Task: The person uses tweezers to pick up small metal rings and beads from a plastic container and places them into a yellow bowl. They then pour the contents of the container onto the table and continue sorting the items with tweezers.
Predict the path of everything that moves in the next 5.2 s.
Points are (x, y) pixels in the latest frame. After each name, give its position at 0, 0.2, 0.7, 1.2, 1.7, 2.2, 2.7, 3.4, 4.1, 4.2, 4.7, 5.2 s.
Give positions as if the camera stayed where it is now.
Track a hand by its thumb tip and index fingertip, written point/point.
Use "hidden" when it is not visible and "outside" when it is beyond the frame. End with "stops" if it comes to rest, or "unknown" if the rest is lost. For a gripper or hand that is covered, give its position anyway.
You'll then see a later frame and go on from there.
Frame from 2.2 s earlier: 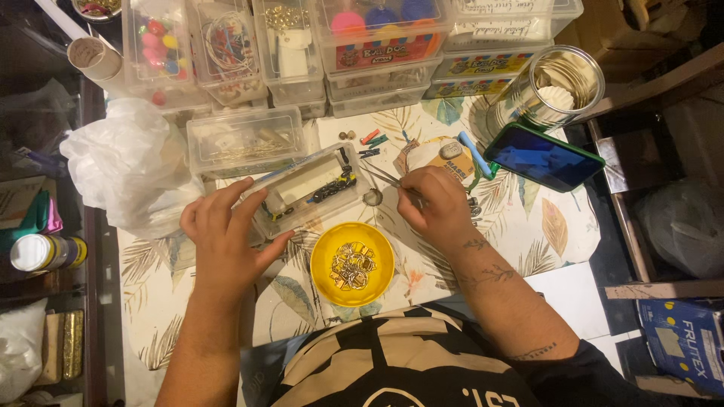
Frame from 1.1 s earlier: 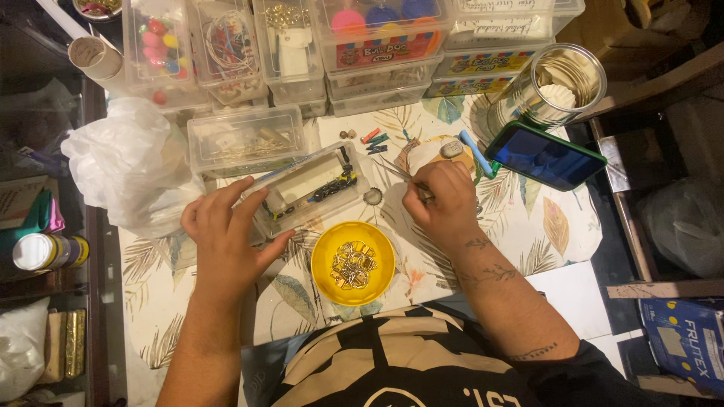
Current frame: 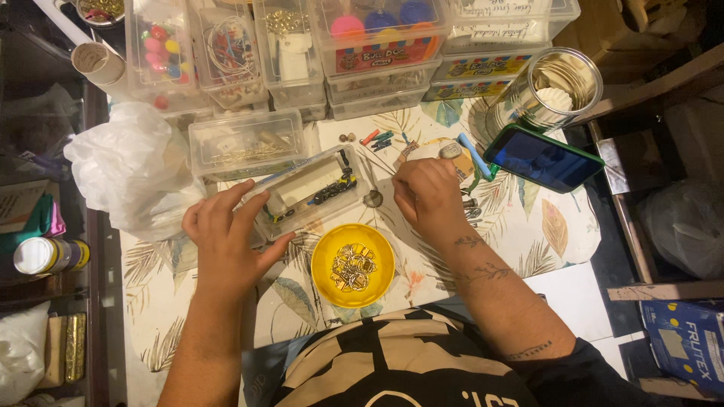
metal tweezers: (391, 175) (393, 166) (418, 173) (407, 147) (424, 143) (367, 202) (353, 204) (343, 202) (359, 184) (357, 181) (405, 174) (453, 184)
small red clip: (370, 137) (375, 133) (378, 127) (376, 123) stops
left hand: (290, 231)/(267, 195) (289, 231)/(267, 194) (290, 230)/(267, 196) (290, 230)/(267, 195) (290, 229)/(266, 194) (291, 232)/(267, 195) (290, 230)/(265, 194) (290, 232)/(265, 194) (290, 231)/(266, 196) (290, 232)/(265, 196) (289, 198)/(285, 201) (297, 204)/(300, 208)
right hand: (399, 178)/(398, 181) (397, 176)/(398, 178) (417, 176)/(420, 181) (411, 152)/(411, 151) (426, 151)/(431, 145) (384, 211)/(377, 209) (363, 214)/(355, 213) (351, 206)/(348, 207) (379, 177)/(378, 171) (381, 176)/(380, 169) (435, 174)/(443, 165) (491, 187)/(502, 180)

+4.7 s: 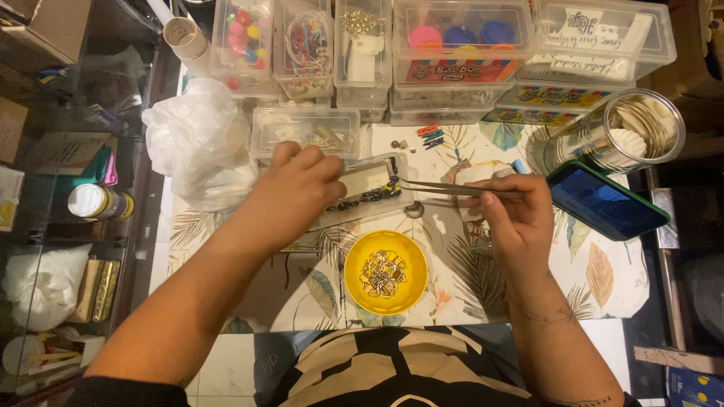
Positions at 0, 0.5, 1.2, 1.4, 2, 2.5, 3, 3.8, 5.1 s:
metal tweezers: (450, 189) (500, 207) (420, 241) stops
round black bead: hidden hidden (416, 247) (434, 260) (432, 266) (320, 249) (245, 270) (240, 268) (393, 253)
small yellow-handled screwdriver: hidden (289, 245) (289, 245) (289, 245) (289, 245) (289, 245) (289, 245) hidden (446, 269)
left hand: (335, 193)/(331, 195) (340, 200)/(342, 204) (414, 250)/(414, 242) (429, 262)/(429, 258) (436, 277)/(429, 259) (326, 261)/(313, 239) (250, 276)/(245, 261) (241, 276)/(243, 257) (392, 264)/(389, 246)
right hand: (487, 195)/(497, 188) (543, 219)/(557, 214) (477, 250)/(458, 240) (438, 276)/(443, 249) (435, 274)/(438, 261) (448, 236)/(425, 215) (320, 254)/(317, 247) (267, 259)/(275, 257) (474, 280)/(453, 265)

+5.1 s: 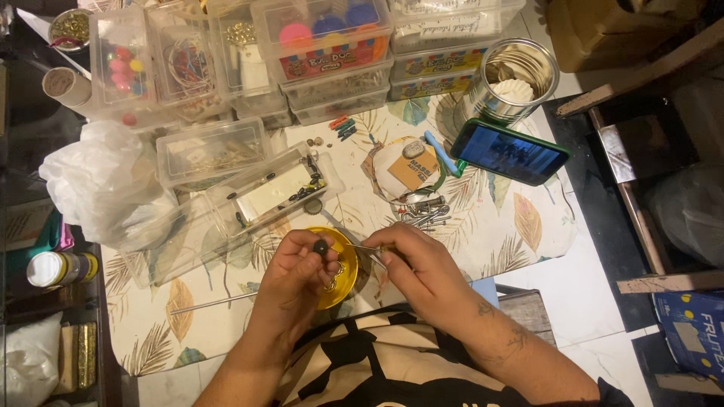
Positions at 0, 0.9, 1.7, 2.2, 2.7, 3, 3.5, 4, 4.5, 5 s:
round black bead: (320, 246) (326, 252) (333, 259) (334, 264) (330, 260) (329, 259) (335, 271) (332, 263) (333, 259) (336, 272)
small yellow-handled screwdriver: (368, 250) (368, 269) (369, 270) (359, 267) (355, 264) (353, 262) (349, 268) (348, 264) (346, 261) (349, 272)
left hand: (320, 258)/(317, 241) (325, 265)/(315, 260) (336, 274)/(321, 263) (341, 274)/(340, 252) (336, 272)/(333, 249) (333, 268)/(333, 248) (342, 278)/(337, 258) (339, 275)/(335, 254) (335, 264)/(323, 247) (343, 281)/(341, 259)
right hand: (387, 253)/(367, 245) (365, 272)/(365, 269) (360, 272)/(359, 268) (360, 266)/(365, 281) (354, 269)/(364, 272) (357, 263)/(358, 259) (349, 261)/(340, 285) (350, 269)/(347, 262) (355, 257)/(349, 268) (351, 273)/(346, 289)

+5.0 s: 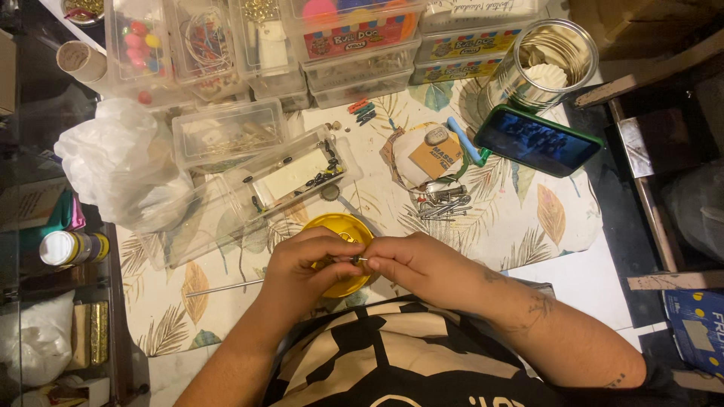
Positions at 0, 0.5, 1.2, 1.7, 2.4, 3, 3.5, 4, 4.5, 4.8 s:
round black bead: (356, 260) (370, 240) (375, 228) (370, 223) (373, 234) (366, 225) (377, 223) (381, 224) (375, 223) (384, 228)
small yellow-handled screwdriver: (368, 260) hidden hidden (405, 219) (405, 239) (398, 230) (406, 226) (414, 227) (410, 226) (413, 233)
left hand: (364, 269)/(362, 247) (376, 249)/(369, 227) (379, 238)/(379, 219) (375, 233)/(372, 213) (376, 241)/(375, 220) (367, 235)/(369, 217) (384, 231)/(383, 214) (385, 233)/(385, 213) (382, 235)/(380, 215) (387, 236)/(387, 214)
right hand: (371, 261)/(365, 277) (389, 243)/(382, 240) (400, 239)/(393, 228) (411, 228)/(396, 223) (418, 238)/(410, 259) (414, 238)/(408, 228) (418, 232)/(405, 236) (427, 219)/(416, 241) (418, 236)/(416, 229) (428, 227)/(411, 242)

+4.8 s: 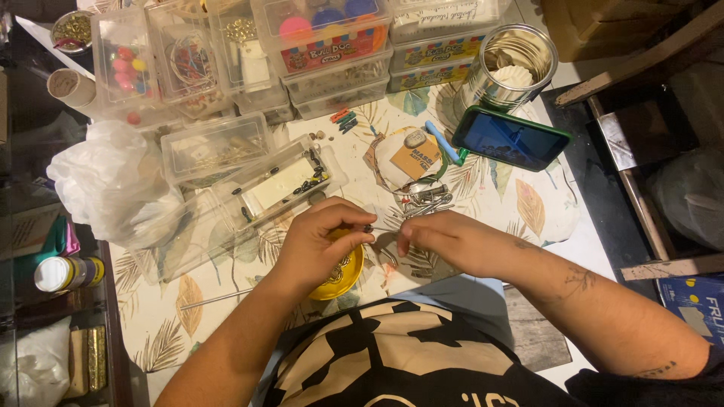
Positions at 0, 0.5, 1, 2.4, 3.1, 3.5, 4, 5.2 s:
round black bead: (369, 228) (367, 222) (373, 221) (372, 219) (375, 224) (371, 220) (377, 224) (388, 212)
small yellow-handled screwdriver: (397, 232) (399, 224) (404, 220) (403, 223) (405, 223) (404, 221) (409, 223) (417, 219)
left hand: (372, 236)/(371, 216) (373, 232)/(372, 213) (380, 232)/(378, 213) (379, 231)/(377, 210) (381, 232)/(381, 216) (377, 229)/(376, 210) (381, 232)/(379, 214) (394, 222)/(392, 202)
right hand: (410, 225)/(396, 241) (406, 231)/(409, 223) (412, 223)/(409, 224) (414, 229)/(402, 226) (419, 226)/(401, 224) (410, 227)/(413, 222) (417, 230)/(411, 226) (430, 217)/(413, 231)

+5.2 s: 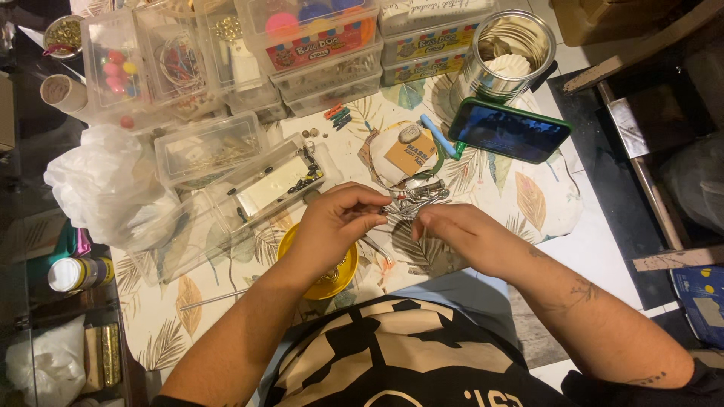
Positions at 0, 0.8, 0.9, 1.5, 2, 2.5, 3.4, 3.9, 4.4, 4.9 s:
small yellow-handled screwdriver: (413, 216) (413, 208) (412, 208) (409, 214) (410, 209) (412, 211) (412, 205) (414, 206) (413, 203) (418, 201)
right hand: (425, 214)/(410, 228) (423, 201)/(410, 219) (421, 206)/(414, 219) (424, 218)/(410, 234) (417, 216)/(421, 220) (419, 215)/(416, 221) (417, 212)/(422, 208) (415, 211)/(420, 210) (418, 207)/(416, 204) (424, 211)/(422, 202)

